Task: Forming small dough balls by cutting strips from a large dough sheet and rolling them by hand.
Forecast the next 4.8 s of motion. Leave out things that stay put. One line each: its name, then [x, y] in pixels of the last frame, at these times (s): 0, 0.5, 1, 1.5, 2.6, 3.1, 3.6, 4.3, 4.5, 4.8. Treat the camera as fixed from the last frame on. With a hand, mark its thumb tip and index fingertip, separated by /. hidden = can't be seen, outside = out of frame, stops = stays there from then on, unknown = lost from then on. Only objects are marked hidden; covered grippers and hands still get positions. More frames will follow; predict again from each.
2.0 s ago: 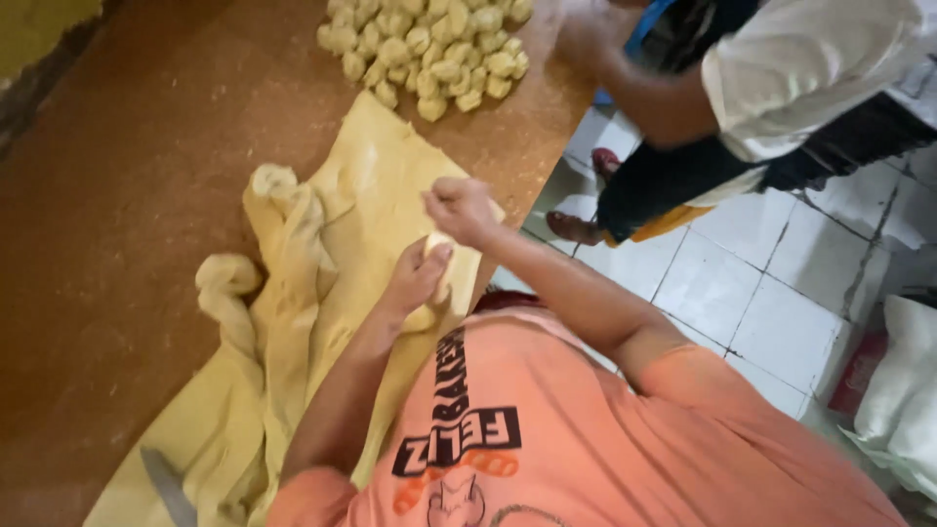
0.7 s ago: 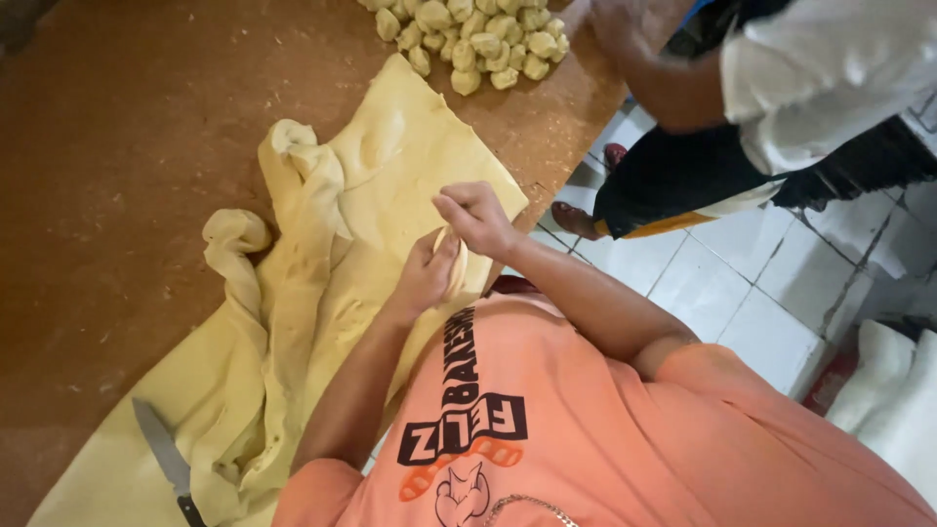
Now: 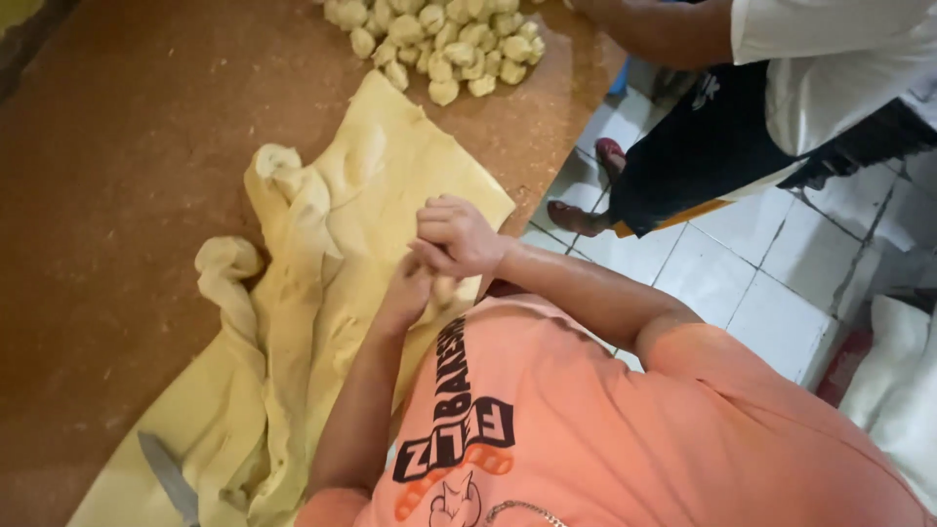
short dough strip: [442, 284] [441, 264] [428, 267] [475, 255] [485, 217] [499, 263] [482, 246] [468, 263] [492, 254] [534, 269]
left hand: [435, 255]/[448, 258] [442, 244]/[452, 267] [448, 269]/[448, 242] [474, 220]/[490, 244] [493, 180]/[489, 217] [484, 235]/[488, 204] [486, 220]/[486, 255] [442, 249]/[452, 240] [463, 247]/[468, 234] [522, 278]/[527, 269]
right hand: [412, 258]/[427, 252] [420, 201]/[436, 218] [433, 271]/[432, 269] [464, 189]/[478, 212] [521, 141]/[527, 170] [503, 244]/[491, 241] [487, 185]/[494, 209] [499, 203]/[503, 210] [500, 182]/[503, 193] [501, 184]/[495, 174]

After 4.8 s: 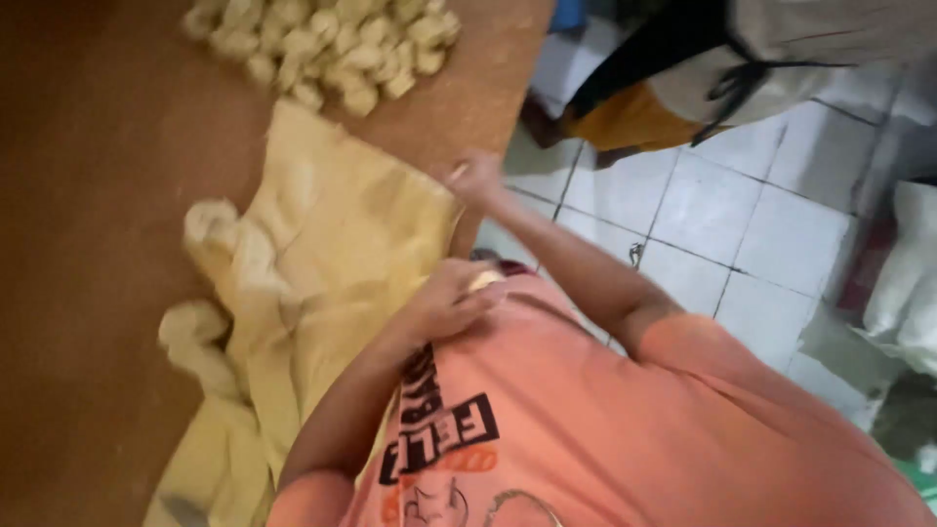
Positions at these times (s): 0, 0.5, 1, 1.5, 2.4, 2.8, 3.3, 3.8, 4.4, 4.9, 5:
short dough strip: [485, 281] [458, 263] [507, 273] [473, 275] [487, 262] [495, 249] hidden hidden hidden hidden hidden
left hand: [474, 294]/[478, 283] [453, 235]/[472, 249] [523, 275]/[520, 264] [453, 220]/[478, 256] [472, 234]/[483, 258] [487, 213]/[491, 242] [498, 222]/[493, 187] [491, 196]/[508, 224] [607, 215]/[595, 223] [497, 251]/[497, 237] [484, 270]/[481, 261]
right hand: [441, 192]/[434, 181] [441, 221]/[457, 228] [462, 147]/[480, 134] [441, 223]/[449, 219] [478, 212]/[491, 213] [483, 178]/[501, 203] [516, 193]/[511, 195] [513, 146]/[527, 171] [473, 131]/[484, 120] [452, 221]/[439, 209] [436, 241]/[423, 231]

